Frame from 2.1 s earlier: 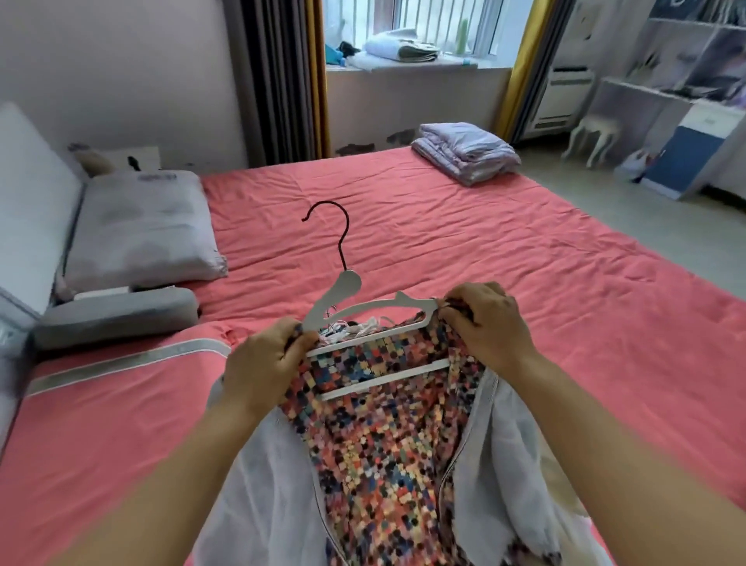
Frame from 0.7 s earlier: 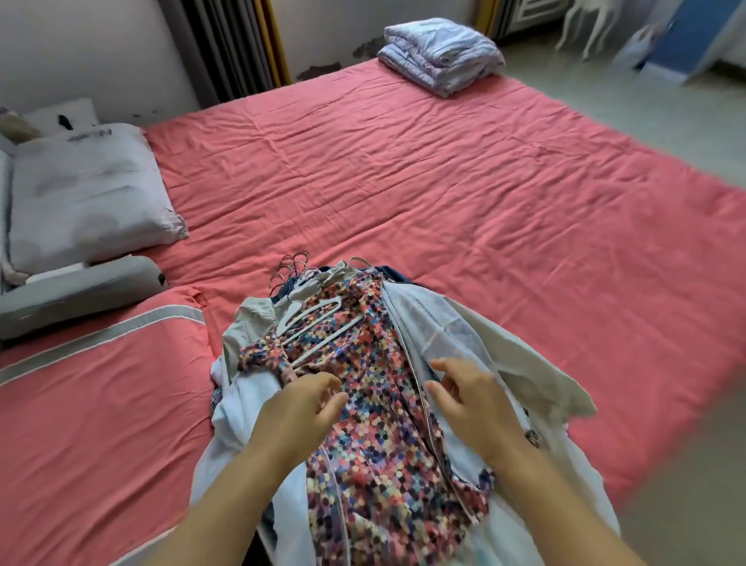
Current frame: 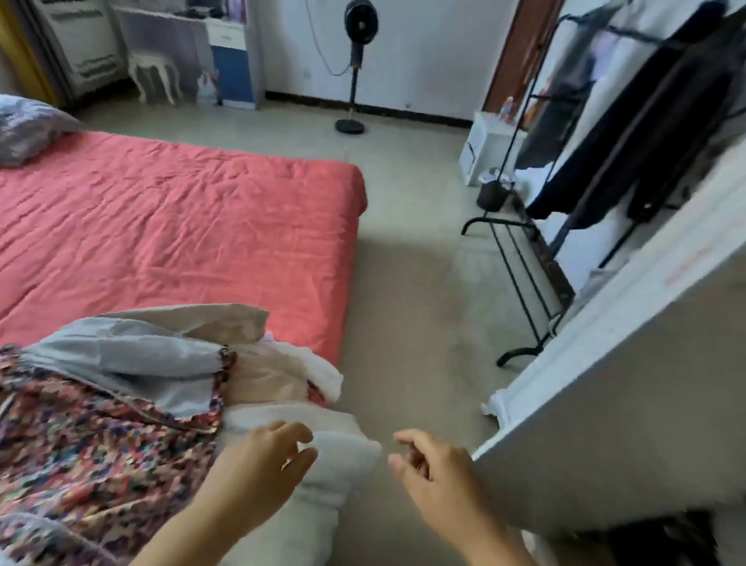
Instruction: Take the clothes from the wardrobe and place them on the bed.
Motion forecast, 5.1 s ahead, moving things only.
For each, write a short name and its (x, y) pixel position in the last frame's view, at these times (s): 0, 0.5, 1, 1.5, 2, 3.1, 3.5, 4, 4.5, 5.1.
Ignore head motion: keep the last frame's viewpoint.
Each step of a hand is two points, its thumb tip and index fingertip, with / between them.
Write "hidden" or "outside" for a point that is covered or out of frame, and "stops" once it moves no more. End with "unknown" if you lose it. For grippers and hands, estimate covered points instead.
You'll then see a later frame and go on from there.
white shirt over black top on hanger: hidden hidden hidden hidden hidden hidden hidden outside outside (406, 507)
left hand: (321, 435)/(324, 421) outside unknown
right hand: (392, 463)/(384, 435) outside unknown

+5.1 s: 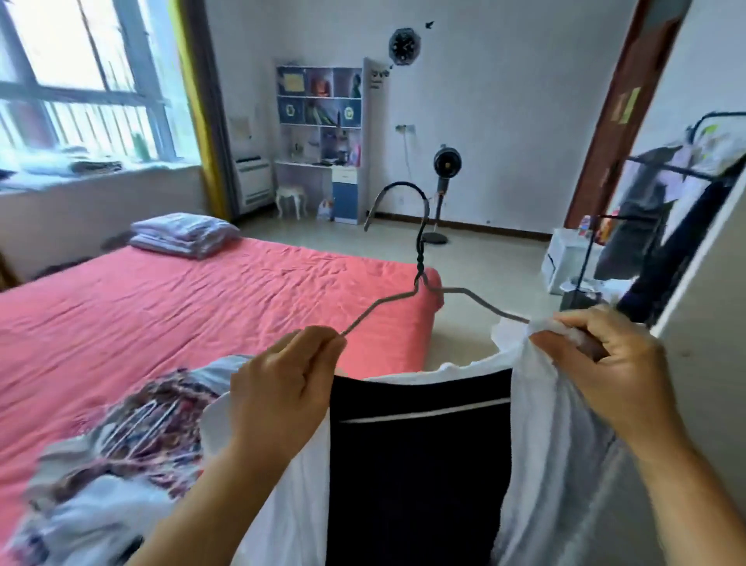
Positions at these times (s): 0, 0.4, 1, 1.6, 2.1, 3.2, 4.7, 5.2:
white shirt over black top on hanger: (420, 478) (259, 378) (159, 396) (184, 448) stops
left hand: (339, 339)/(335, 336) (140, 280)/(140, 273) (61, 365)/(64, 370) (65, 446)/(61, 445) (141, 384)/(143, 386) outside unknown
right hand: (536, 331)/(540, 332) (306, 224)/(317, 224) (175, 331)/(177, 315) (162, 369)/(160, 359) (185, 359)/(186, 356) outside unknown

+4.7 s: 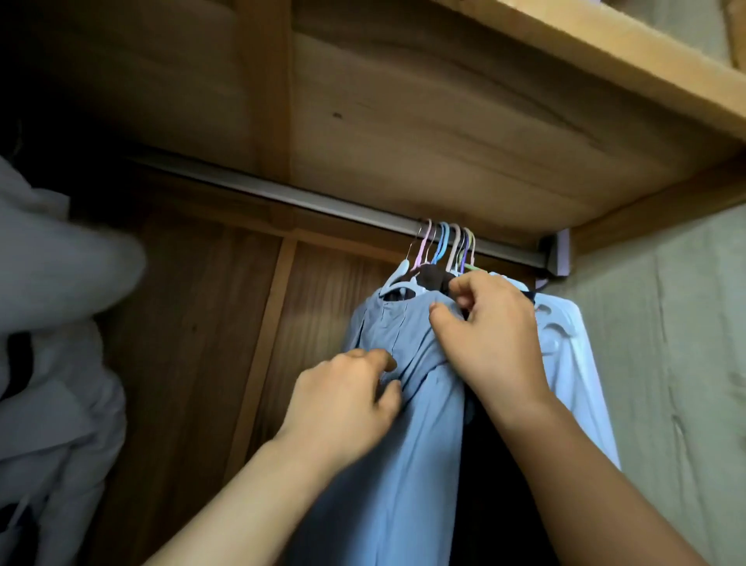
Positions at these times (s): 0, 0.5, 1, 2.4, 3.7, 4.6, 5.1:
gray hooded top on hanger: (402, 438) (402, 380) (408, 358) outside hidden hidden hidden
left hand: (406, 370)/(400, 349) (384, 327)/(376, 316) (372, 331)/(362, 321) unknown
right hand: (438, 301)/(445, 288) (436, 292)/(448, 287) (455, 293)/(473, 306) outside unknown

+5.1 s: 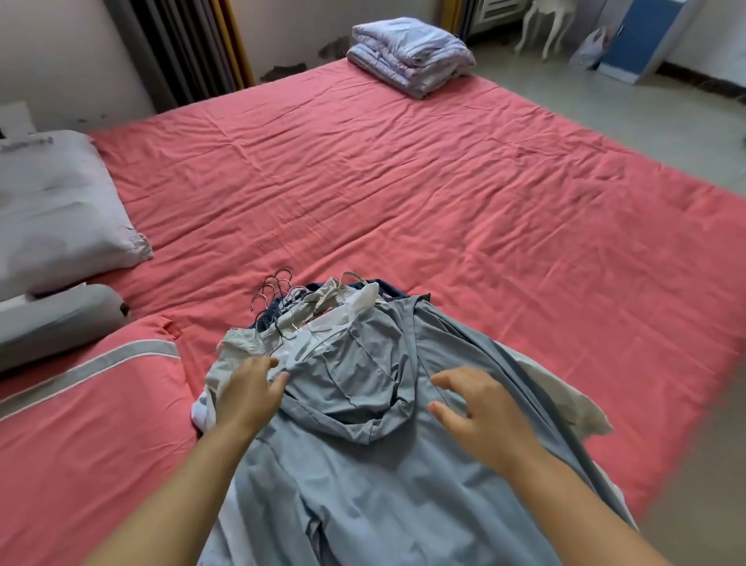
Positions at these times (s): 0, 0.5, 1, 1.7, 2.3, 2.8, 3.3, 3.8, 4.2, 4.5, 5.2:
left hand: (286, 371)/(275, 360) (479, 539)/(465, 507) unknown
right hand: (429, 403)/(428, 381) outside unknown

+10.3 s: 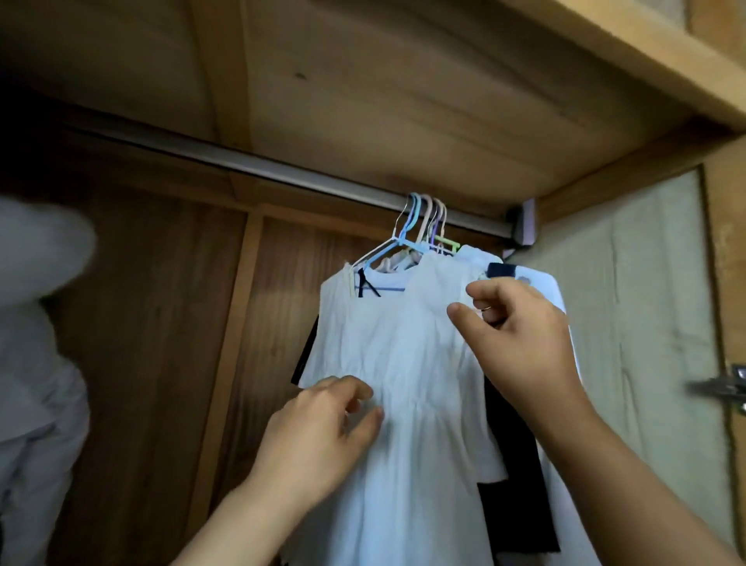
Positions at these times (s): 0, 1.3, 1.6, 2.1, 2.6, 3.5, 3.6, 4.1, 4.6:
white sleeveless blouse on hanger: (402, 408) (421, 395) (367, 545) outside hidden hidden hidden hidden hidden
left hand: (386, 403)/(376, 391) (349, 337)/(338, 294) (274, 405)/(259, 346) unknown
right hand: (452, 307)/(460, 289) (476, 310)/(486, 306) (469, 426)/(489, 435) outside unknown

